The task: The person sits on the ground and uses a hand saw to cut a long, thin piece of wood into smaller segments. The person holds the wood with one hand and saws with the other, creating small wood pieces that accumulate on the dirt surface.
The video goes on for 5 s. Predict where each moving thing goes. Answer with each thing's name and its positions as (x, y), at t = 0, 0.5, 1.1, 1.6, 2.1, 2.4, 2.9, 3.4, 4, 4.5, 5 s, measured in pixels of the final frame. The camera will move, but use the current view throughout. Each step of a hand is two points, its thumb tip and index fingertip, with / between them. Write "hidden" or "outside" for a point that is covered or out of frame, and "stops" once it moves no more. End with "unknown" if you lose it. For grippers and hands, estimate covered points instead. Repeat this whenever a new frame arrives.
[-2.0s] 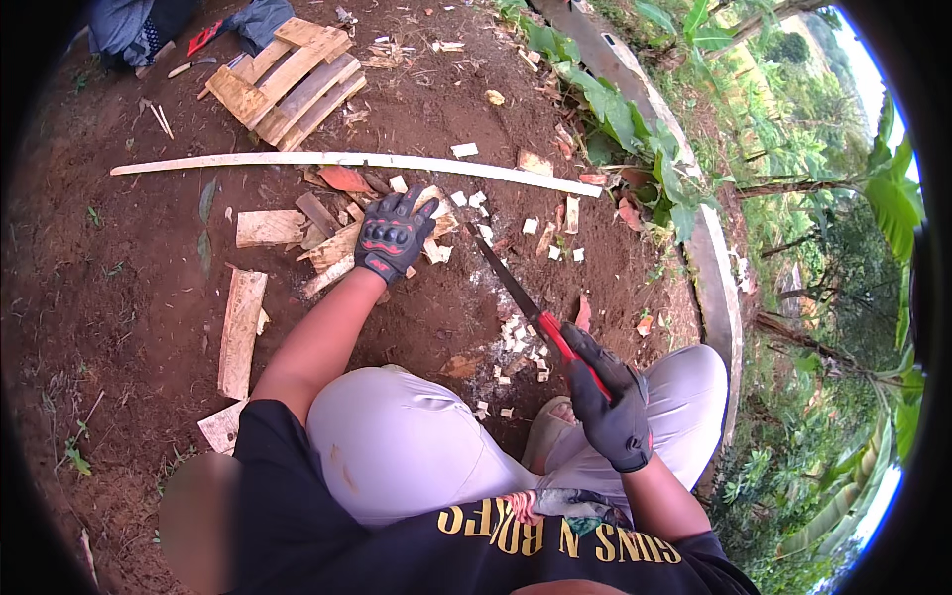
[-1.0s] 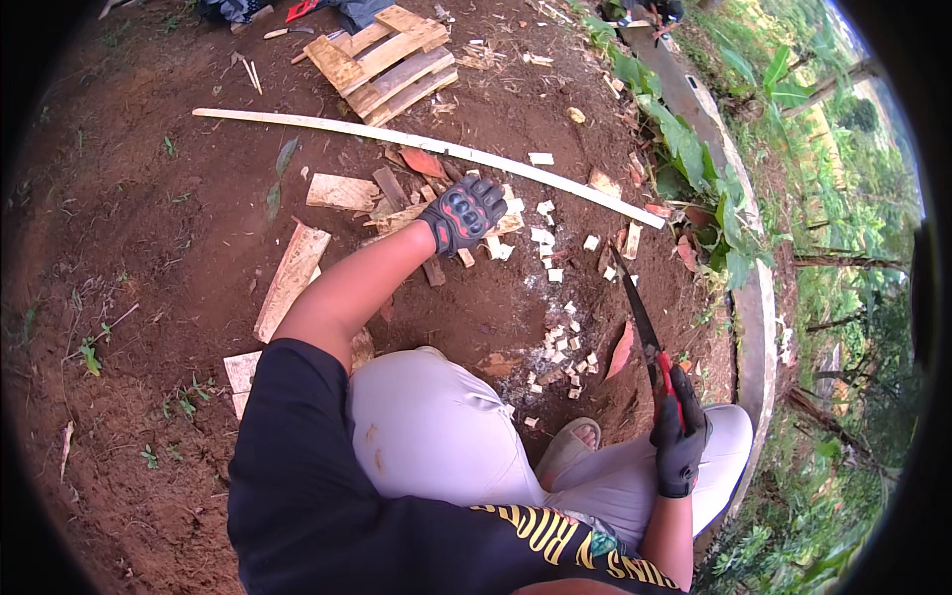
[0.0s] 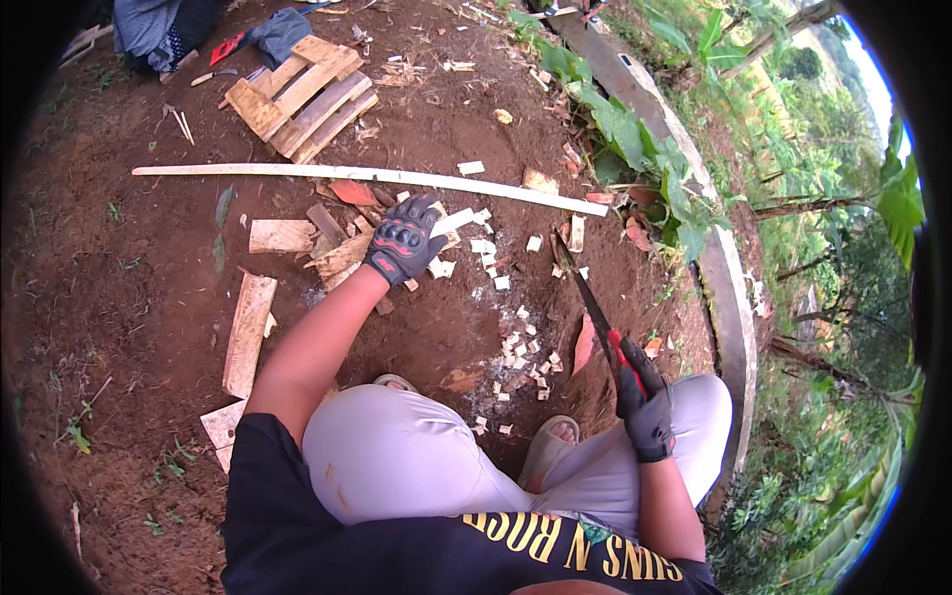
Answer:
red-handled hand saw: (604, 327) (606, 320) (607, 319) (608, 320) (608, 321) (606, 319) (608, 314) (555, 300) (568, 314) (559, 307) (569, 311)
short thin wood strip: (405, 247) (407, 241) (404, 245) (442, 226) (441, 257) stops
rough wooden support plank: (381, 250) (381, 250) (381, 250) (415, 239) (411, 263) (417, 258) stops
left hand: (441, 239)/(435, 211) (434, 240)/(430, 212) (434, 244)/(435, 213) (466, 239)/(454, 183) (462, 267)/(463, 215) (469, 264)/(467, 214) (464, 253)/(474, 226) (467, 252)/(481, 229) (466, 253)/(480, 228) stops
right hand: (624, 370)/(629, 344) (614, 382)/(630, 341) (622, 370)/(635, 332) (625, 370)/(638, 332) (626, 370)/(636, 335) (627, 366)/(638, 332) (636, 382)/(648, 345) (598, 368)/(603, 330) (620, 380)/(616, 343) (604, 368)/(602, 331) (611, 376)/(611, 340)

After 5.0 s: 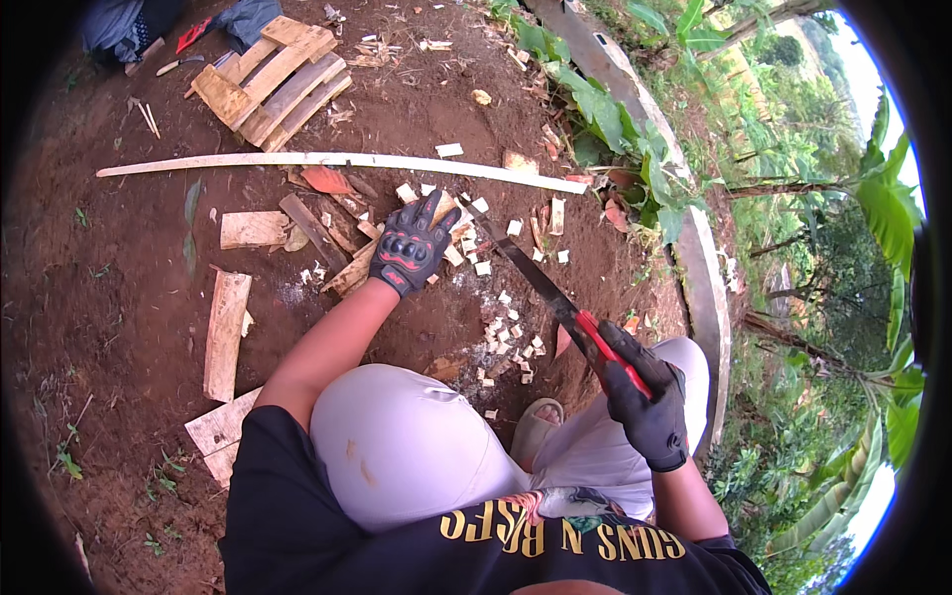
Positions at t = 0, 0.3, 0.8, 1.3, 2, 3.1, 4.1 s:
red-handled hand saw: (559, 303) (535, 282) (548, 276) (568, 283) (576, 315) (575, 310) (564, 305)
short thin wood strip: (422, 244) (423, 244) (424, 233) (423, 229) (404, 236) (422, 218) (411, 250)
left hand: (441, 239)/(454, 212) (442, 234)/(453, 207) (446, 219)/(456, 193) (443, 217)/(452, 191) (429, 241)/(444, 213) (453, 221)/(429, 175) (433, 249)/(448, 218)
right hand: (603, 368)/(602, 332) (577, 346)/(578, 310) (596, 332)/(593, 290) (620, 338)/(616, 296) (617, 369)/(615, 335) (611, 352)/(609, 323) (606, 360)/(615, 320)

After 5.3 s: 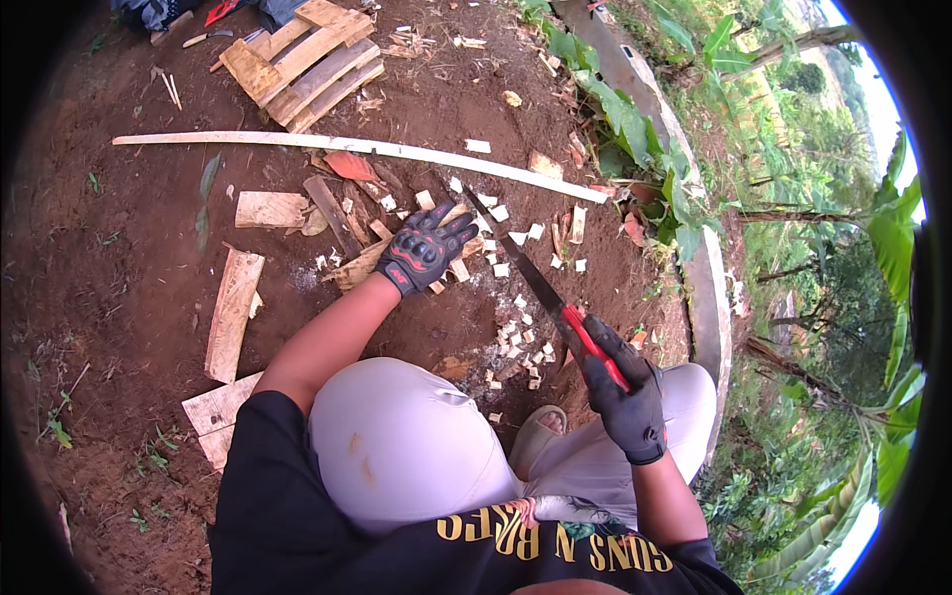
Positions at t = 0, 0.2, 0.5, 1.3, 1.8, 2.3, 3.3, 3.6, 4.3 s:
red-handled hand saw: (553, 300) (563, 310) (581, 324) (556, 309) (564, 318) (569, 326) (575, 328) (552, 293) (562, 320)
right hand: (586, 373)/(589, 334) (608, 382)/(611, 343) (626, 392)/(623, 363) (593, 377)/(594, 341) (603, 393)/(604, 355) (607, 398)/(610, 358) (610, 405)/(612, 364) (580, 356)/(583, 320) (590, 393)/(597, 354)

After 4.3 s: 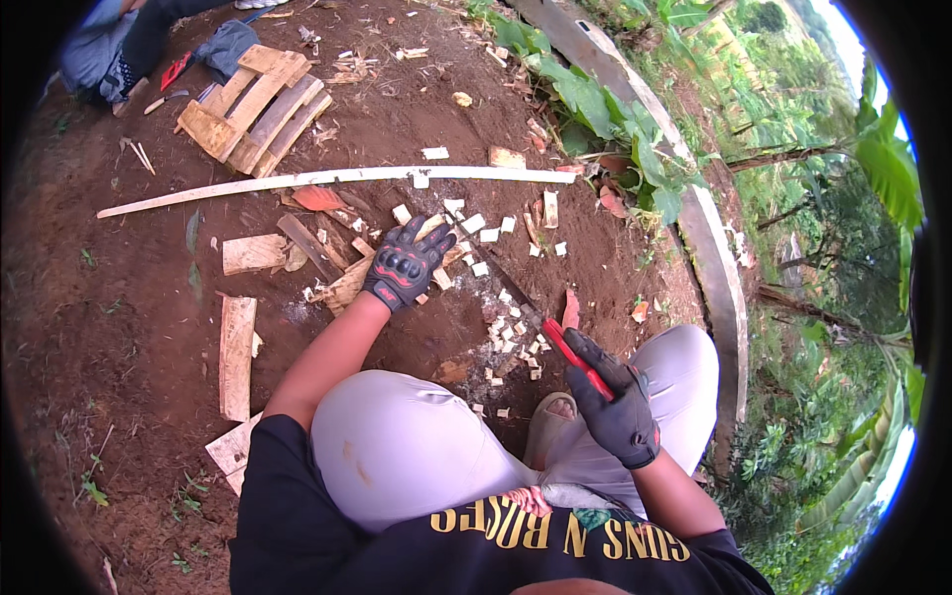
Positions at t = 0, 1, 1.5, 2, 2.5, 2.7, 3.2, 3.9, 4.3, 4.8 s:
red-handled hand saw: (531, 309) (554, 255) (603, 455) (605, 436) (620, 389) (639, 314) (621, 299) (612, 297) (625, 295) (538, 288)
left hand: (430, 260)/(449, 236) (433, 255)/(449, 233) (435, 256)/(452, 230) (424, 255)/(439, 232) (425, 258)/(439, 231) (425, 258)/(428, 220) (415, 261)/(422, 229) (436, 273)/(442, 226) stops
right hand: (573, 376)/(573, 336) (605, 283)/(597, 256) (605, 491)/(582, 440) (618, 519)/(588, 471) (700, 528)/(665, 462) (645, 388)/(661, 370) (635, 324)/(642, 332) (633, 325)/(631, 324) (658, 340)/(656, 307) (591, 356)/(589, 318)

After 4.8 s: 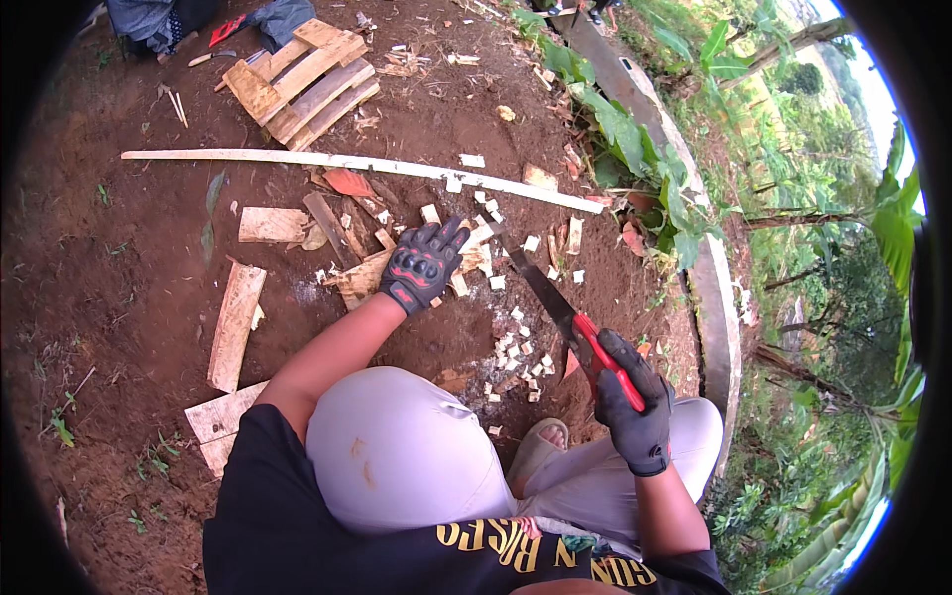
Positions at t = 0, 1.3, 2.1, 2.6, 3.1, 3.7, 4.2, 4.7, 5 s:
red-handled hand saw: (559, 308) (510, 273) (547, 321) (551, 330) (534, 311) (535, 303) (546, 326) (559, 346) (545, 328)
right hand: (601, 383)/(605, 345) (544, 330)/(549, 298) (581, 389)/(585, 350) (580, 398)/(585, 362) (558, 374)/(565, 335) (564, 368)/(571, 332) (579, 398)/(585, 357) (581, 402)/(589, 361) (570, 391)/(583, 350)

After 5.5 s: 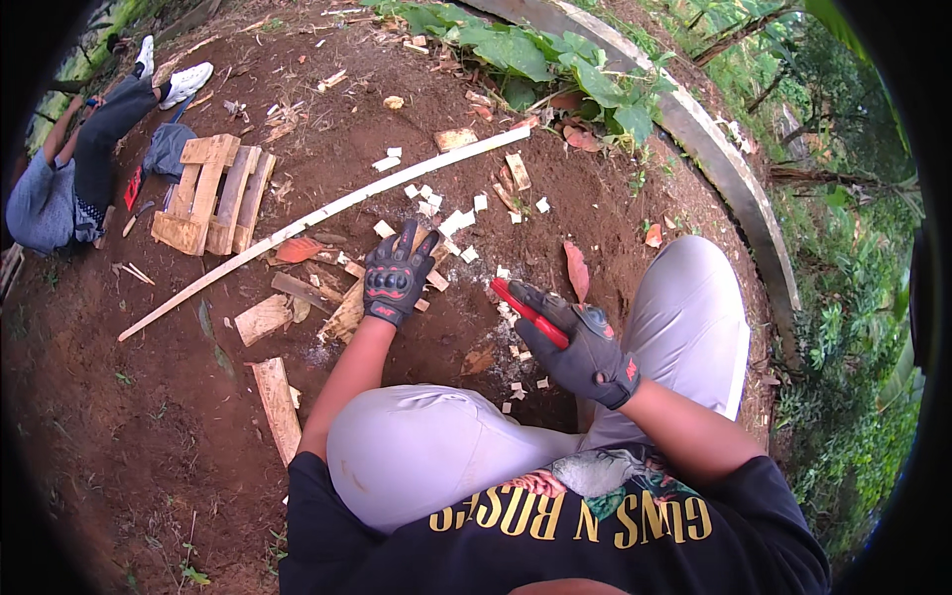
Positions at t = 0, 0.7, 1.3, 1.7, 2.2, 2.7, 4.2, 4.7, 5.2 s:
red-handled hand saw: (494, 280) (525, 299) (488, 273) (533, 306) (486, 266) (490, 241) (514, 216) (520, 184) (518, 204)
left hand: (429, 262)/(434, 235) (426, 257)/(429, 229) (426, 257)/(430, 230) (426, 257)/(428, 230) (426, 256)/(428, 229) (426, 257)/(426, 226) (401, 271)/(381, 254) (406, 273)/(379, 250) (429, 277)/(420, 228)
right hand: (524, 331)/(517, 287) (568, 367)/(561, 313) (523, 329)/(519, 287) (588, 375)/(581, 331) (518, 299)/(514, 270) (532, 258)/(516, 232) (558, 211)/(548, 198) (574, 198)/(562, 184) (570, 217)/(559, 193)

